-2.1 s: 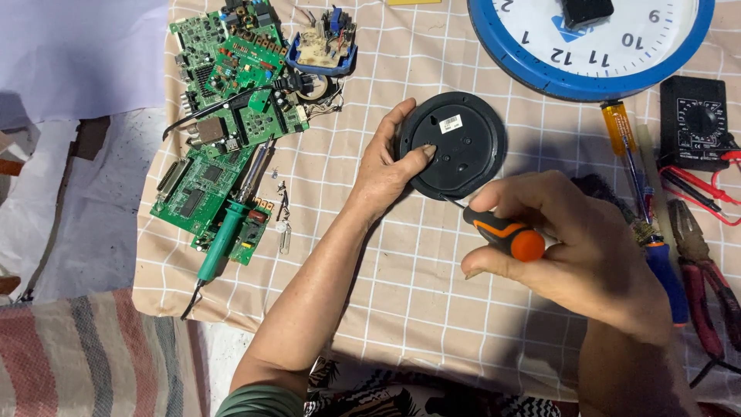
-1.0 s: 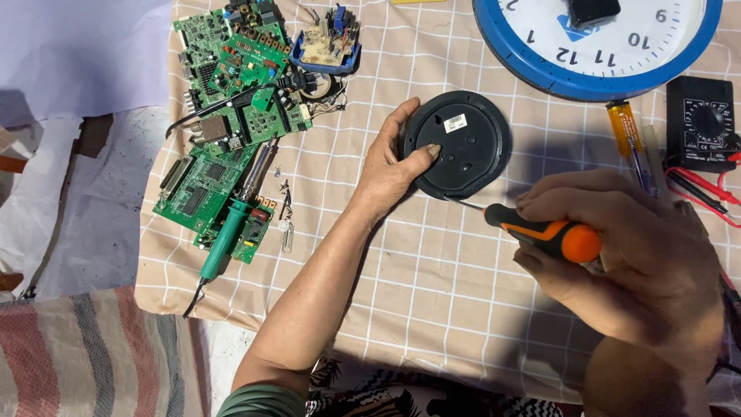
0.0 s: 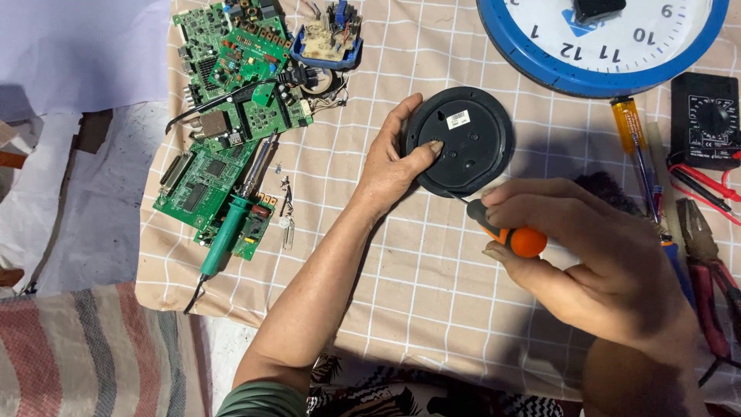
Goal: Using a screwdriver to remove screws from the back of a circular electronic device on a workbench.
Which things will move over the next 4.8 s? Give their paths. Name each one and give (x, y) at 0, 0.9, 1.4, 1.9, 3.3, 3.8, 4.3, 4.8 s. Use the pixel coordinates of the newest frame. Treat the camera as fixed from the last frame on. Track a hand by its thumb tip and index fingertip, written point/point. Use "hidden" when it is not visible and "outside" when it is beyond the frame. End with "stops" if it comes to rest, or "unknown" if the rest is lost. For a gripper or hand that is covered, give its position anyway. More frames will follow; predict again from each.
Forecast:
orange and black screwdriver: (491, 220) (516, 210) (497, 216) (497, 219) (498, 218) (500, 215) stops
right hand: (494, 250)/(496, 222) (517, 238)/(547, 192) (506, 260)/(516, 207) (526, 261)/(516, 234) (509, 248)/(534, 216) (516, 231)/(526, 226) (522, 239)/(541, 223) (514, 243)/(542, 228)

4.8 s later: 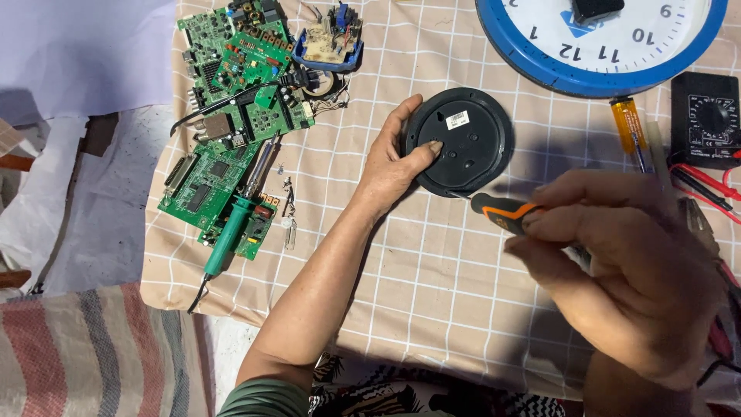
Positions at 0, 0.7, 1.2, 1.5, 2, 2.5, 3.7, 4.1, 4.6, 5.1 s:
round black plastic device: (459, 142) (458, 142) (459, 142) (457, 142) (458, 143) (458, 142) (458, 142) (459, 141) (452, 125) (467, 150)
orange and black screwdriver: (502, 212) (517, 199) (513, 210) (504, 210) (503, 204) (504, 203) (530, 197) (580, 190) (633, 192) (547, 204)
left hand: (435, 147)/(419, 98) (436, 146)/(420, 98) (436, 147)/(420, 98) (435, 146)/(419, 98) (436, 147)/(419, 98) (436, 146)/(419, 98) (436, 146)/(420, 98) (436, 146)/(418, 98) (422, 138)/(403, 79) (440, 159)/(432, 96)
right hand: (513, 240)/(540, 224) (547, 227)/(575, 191) (532, 234)/(550, 208) (514, 234)/(541, 212) (519, 214)/(541, 207) (519, 213)/(541, 214) (551, 224)/(578, 190) (635, 197)/(661, 180) (679, 197)/(688, 198) (553, 233)/(554, 183)

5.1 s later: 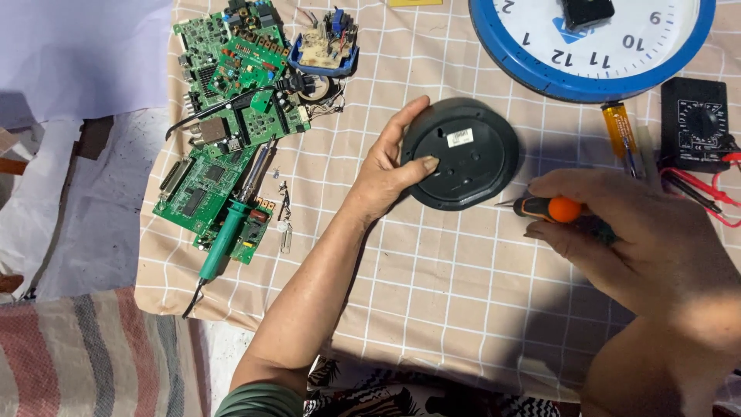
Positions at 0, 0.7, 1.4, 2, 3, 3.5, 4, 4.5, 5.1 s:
orange and black screwdriver: (537, 207) (637, 163) (586, 151) (567, 144) (581, 143) (573, 147) (568, 144) (577, 148) (576, 141)
right hand: (543, 236)/(543, 187) (677, 200)/(717, 144) (609, 185)/(655, 133) (598, 179)/(626, 155) (626, 179)/(666, 165) (607, 186)/(654, 163) (607, 181)/(638, 169) (611, 174)/(663, 149) (604, 181)/(658, 146)

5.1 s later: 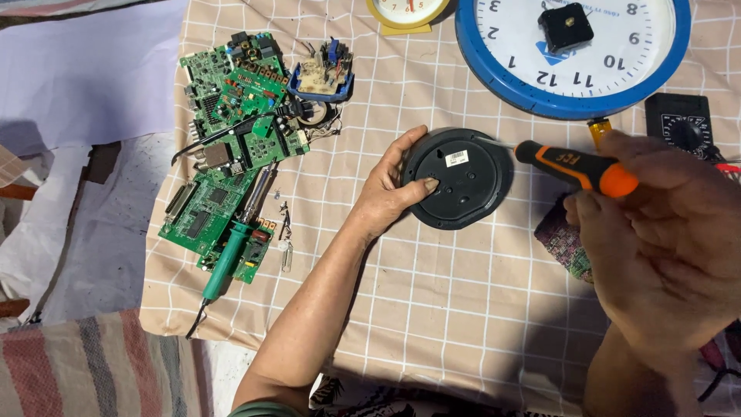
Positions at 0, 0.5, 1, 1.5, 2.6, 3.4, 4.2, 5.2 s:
right hand: (587, 200)/(634, 167) (591, 190)/(631, 170) (600, 193)/(629, 175) (595, 199)/(628, 177) (602, 184)/(642, 173) (599, 180)/(637, 166) (580, 170)/(633, 177) (604, 182)/(639, 164)

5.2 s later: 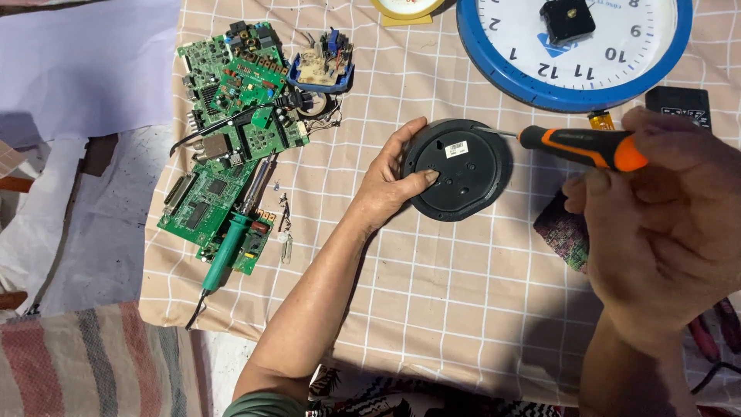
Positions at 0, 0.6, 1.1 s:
right hand: (606, 172)/(642, 152) (579, 184)/(609, 169) (589, 172)/(615, 145)

